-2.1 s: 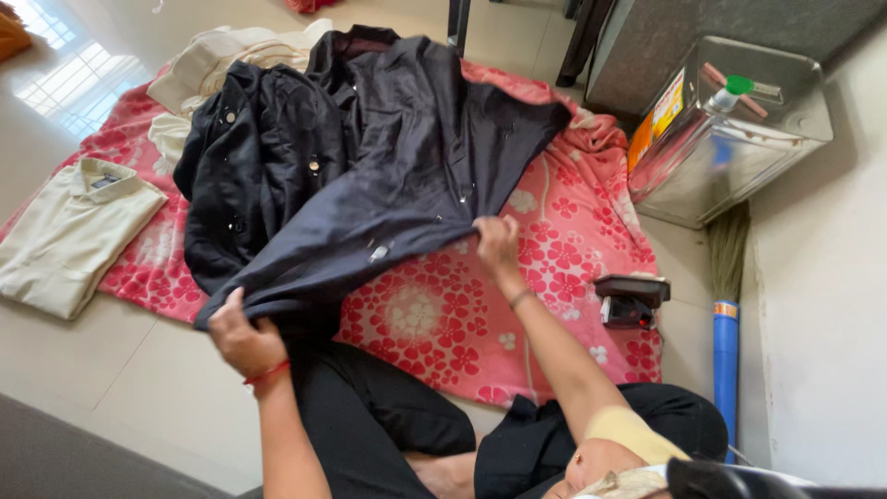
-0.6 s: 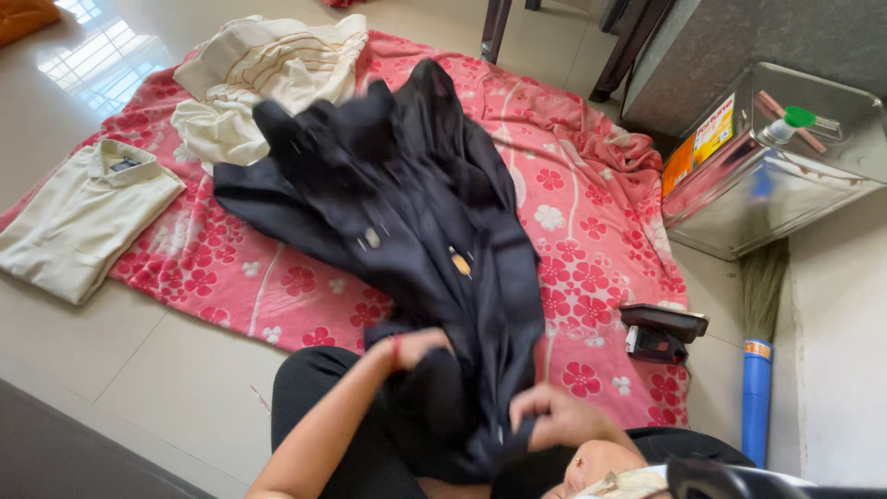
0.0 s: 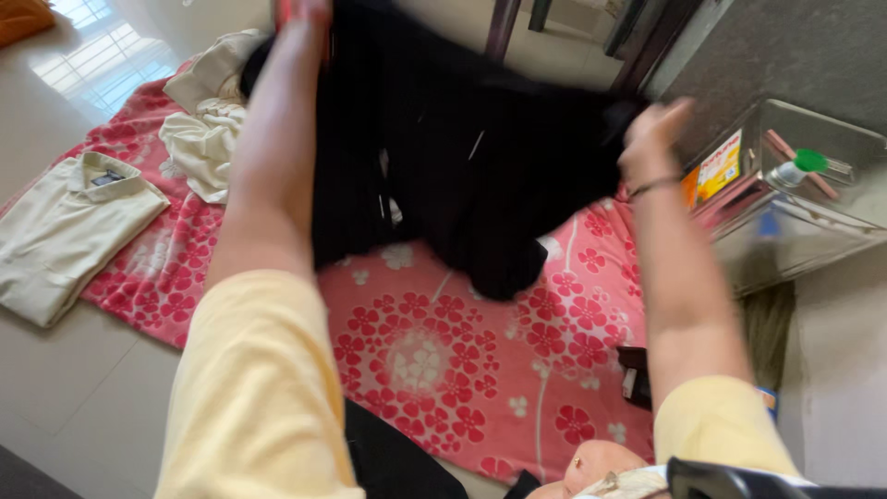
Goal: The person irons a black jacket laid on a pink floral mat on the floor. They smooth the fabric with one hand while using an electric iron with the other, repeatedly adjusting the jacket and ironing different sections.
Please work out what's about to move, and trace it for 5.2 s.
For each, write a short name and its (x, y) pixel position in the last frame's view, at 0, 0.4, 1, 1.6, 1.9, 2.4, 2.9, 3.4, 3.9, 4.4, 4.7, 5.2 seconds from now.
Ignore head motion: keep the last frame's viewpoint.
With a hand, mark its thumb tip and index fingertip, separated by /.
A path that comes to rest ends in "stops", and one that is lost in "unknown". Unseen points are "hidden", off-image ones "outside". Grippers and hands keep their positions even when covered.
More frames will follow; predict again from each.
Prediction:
black jacket: (443, 146) (326, 33) (416, 225) (392, 217) (403, 228) (403, 223) (400, 226) (398, 207) (414, 212) (431, 217) (427, 219) (408, 248)
electric iron: (635, 374) (635, 374) (635, 374) (635, 374) (635, 374) (635, 374) (635, 374) (635, 374) (635, 374) (635, 374) (635, 374) (670, 361)
left hand: (335, 210)/(338, 196) (276, 102)/(283, 82) (311, 267)/(298, 227) (307, 307)/(287, 305) (280, 309)/(267, 313) (241, 302)/(231, 308) (280, 275)/(264, 257) (545, 262)/(566, 254) (552, 214)/(560, 214) (594, 235)/(620, 219) (573, 307)/(591, 287) (592, 480)/(610, 451)
right hand: (673, 89)/(714, 77) (766, 66)/(781, 42) (478, 402)/(477, 388) (559, 389)/(559, 366) (563, 389)/(564, 387) (610, 412)/(632, 375) (601, 402)/(616, 389) (568, 412)/(595, 397) (588, 444)/(597, 432) (598, 451)/(615, 464) (621, 434)/(640, 456) (653, 375)/(667, 370)

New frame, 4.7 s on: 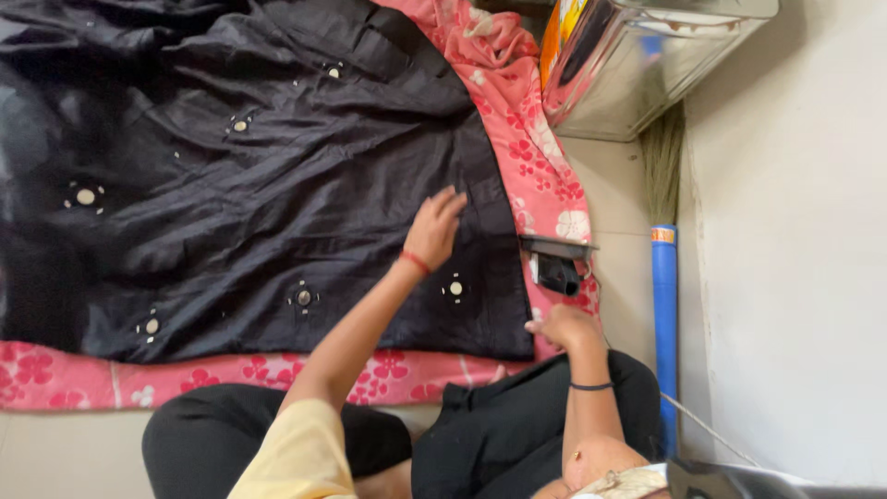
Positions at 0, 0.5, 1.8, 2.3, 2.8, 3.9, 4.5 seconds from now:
black jacket: (256, 187) (250, 229) stops
electric iron: (557, 263) (554, 249) (491, 330) (497, 300) (491, 247) (502, 318) (491, 295)
left hand: (455, 226)/(464, 201) (512, 377)/(523, 346) (419, 346)/(423, 333) (436, 347)/(421, 300) (439, 358)/(416, 299) (429, 351)/(443, 345) (418, 320)/(410, 295)
right hand: (529, 327)/(551, 338) (544, 266)/(557, 255) (494, 283)/(493, 296) (503, 256)/(505, 270) (495, 200)/(498, 214) (510, 271)/(515, 280) (477, 254)/(491, 250)

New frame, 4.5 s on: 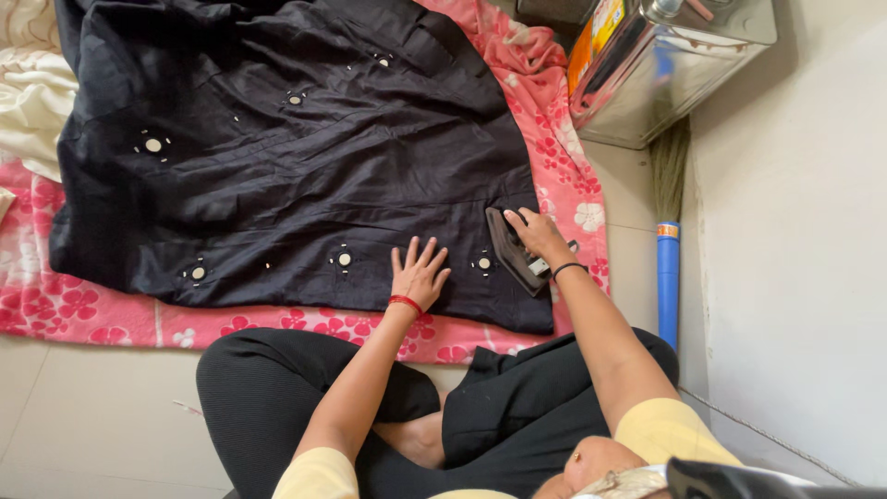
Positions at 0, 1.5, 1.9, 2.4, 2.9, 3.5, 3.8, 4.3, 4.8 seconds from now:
black jacket: (298, 159) (298, 159) (298, 159) (298, 159) (298, 159) (298, 159) (298, 159) (303, 184) (307, 186)
electric iron: (517, 251) (471, 242) (448, 238) (415, 235) (370, 228) (309, 227) (300, 233) (380, 232) (348, 236)
left hand: (448, 271)/(442, 249) (289, 257)/(280, 235) (260, 239)/(245, 218) (247, 227)/(222, 202) (227, 215)/(199, 190) (212, 214)/(178, 186) (211, 222)/(173, 190) (175, 295)/(144, 316) (154, 305)/(129, 314)
right hand: (507, 214)/(517, 216) (451, 235)/(466, 225) (428, 228)/(448, 219) (398, 235)/(416, 223) (346, 222)/(371, 213) (284, 228)/(311, 216) (272, 234)/(299, 218) (355, 232)/(375, 217) (323, 238)/(344, 222)

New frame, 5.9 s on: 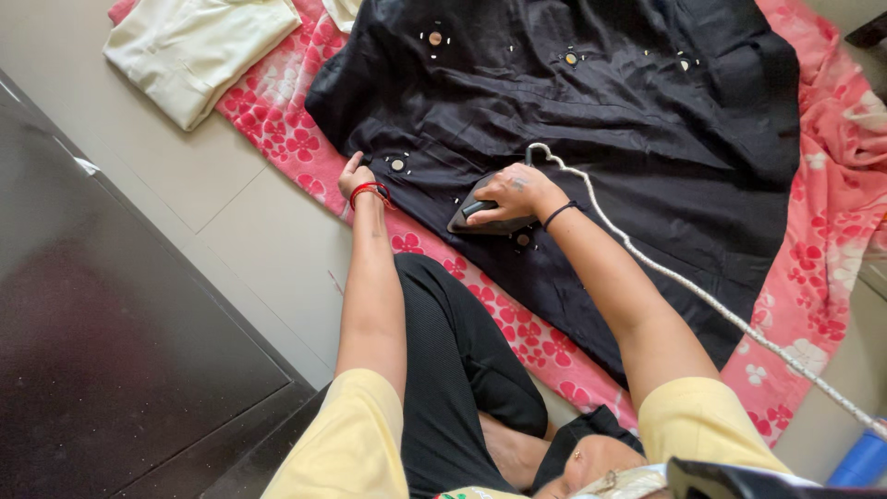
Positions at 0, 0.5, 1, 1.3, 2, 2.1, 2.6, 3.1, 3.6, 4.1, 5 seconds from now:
black jacket: (561, 139) (563, 142) (566, 142) (567, 157) (587, 182) (588, 182) (586, 174) (576, 163) (574, 169) (572, 171) (582, 167)
electric iron: (492, 208) (484, 222) (492, 186) (592, 191) (819, 368) (818, 367) (818, 375) (825, 377) stops
left hand: (364, 174)/(359, 153) (367, 173)/(359, 151) (364, 174)/(357, 152) (368, 168)/(357, 147) (449, 234)/(433, 222) (446, 233)/(431, 221) (444, 219)/(436, 205) (440, 212)/(440, 207) (443, 210)/(439, 205) (443, 209)/(438, 204) (455, 154)/(457, 129)
right hand: (471, 222)/(491, 203) (454, 223)/(477, 212) (487, 183)/(508, 175) (632, 173)/(625, 199) (883, 392)/(853, 392) (872, 391)/(844, 391) (793, 379)/(780, 383) (492, 259)/(492, 247) (459, 254)/(451, 225) (458, 249)/(451, 224) (725, 264)/(743, 264)

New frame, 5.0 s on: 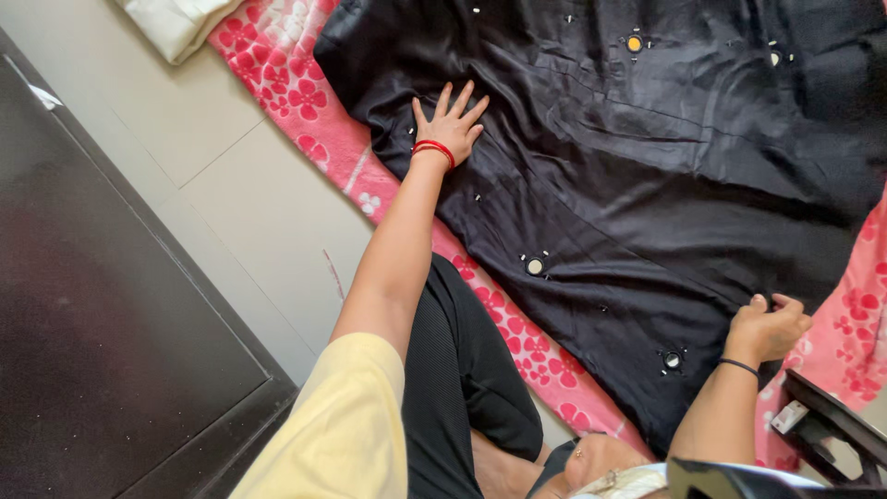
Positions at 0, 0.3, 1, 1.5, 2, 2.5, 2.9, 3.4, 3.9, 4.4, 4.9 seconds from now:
black jacket: (624, 166) (622, 165) (627, 166) (635, 165) (607, 179) (624, 166) (626, 160) (621, 158) (624, 160) (624, 184) (618, 188)
electric iron: (834, 427) (834, 427) (834, 427) (834, 427) (834, 427) (866, 430) (872, 439) (785, 371) (589, 369) (548, 333) (524, 311)
left hand: (481, 129)/(487, 98) (485, 124)/(482, 87) (479, 138)/(482, 89) (495, 263)/(504, 216) (429, 165)/(409, 156) (414, 155)/(413, 162) (409, 156)/(411, 162) (410, 159)/(413, 164) (404, 157)/(408, 159) (465, 208)/(454, 196) (460, 212)/(451, 197)
right hand: (758, 296)/(778, 300) (782, 306)/(794, 309) (656, 330)/(671, 316) (607, 382)/(620, 378) (814, 460)/(814, 470) (883, 479)/outside (876, 477)/outside (811, 414)/(840, 417) (600, 370)/(613, 361) (556, 324)/(572, 316) (529, 301)/(546, 291)

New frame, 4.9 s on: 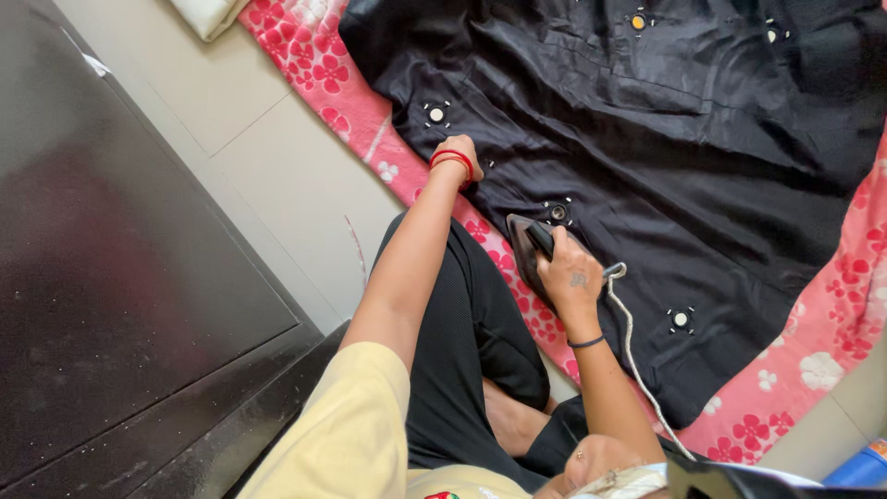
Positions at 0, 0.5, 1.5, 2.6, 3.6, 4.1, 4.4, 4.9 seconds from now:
black jacket: (624, 146) (620, 152) (640, 159) (623, 152) (618, 149) (627, 132) (620, 122) (613, 74)
electric iron: (535, 258) (538, 265) (866, 379) (847, 371) (847, 371) (847, 371) (847, 371) hidden
left hand: (473, 173)/(464, 160) (479, 179)/(467, 162) (477, 176)/(472, 178) (480, 177)/(477, 182) (481, 175)/(479, 179) (484, 166)/(479, 171) (501, 94)/(496, 89) (514, 72)/(537, 31)
right hand: (540, 248)/(555, 238) (550, 255)/(565, 244) outside (489, 185)/(496, 173) (490, 179)/(496, 178) (488, 170)/(492, 170) (476, 182)/(485, 182) outside

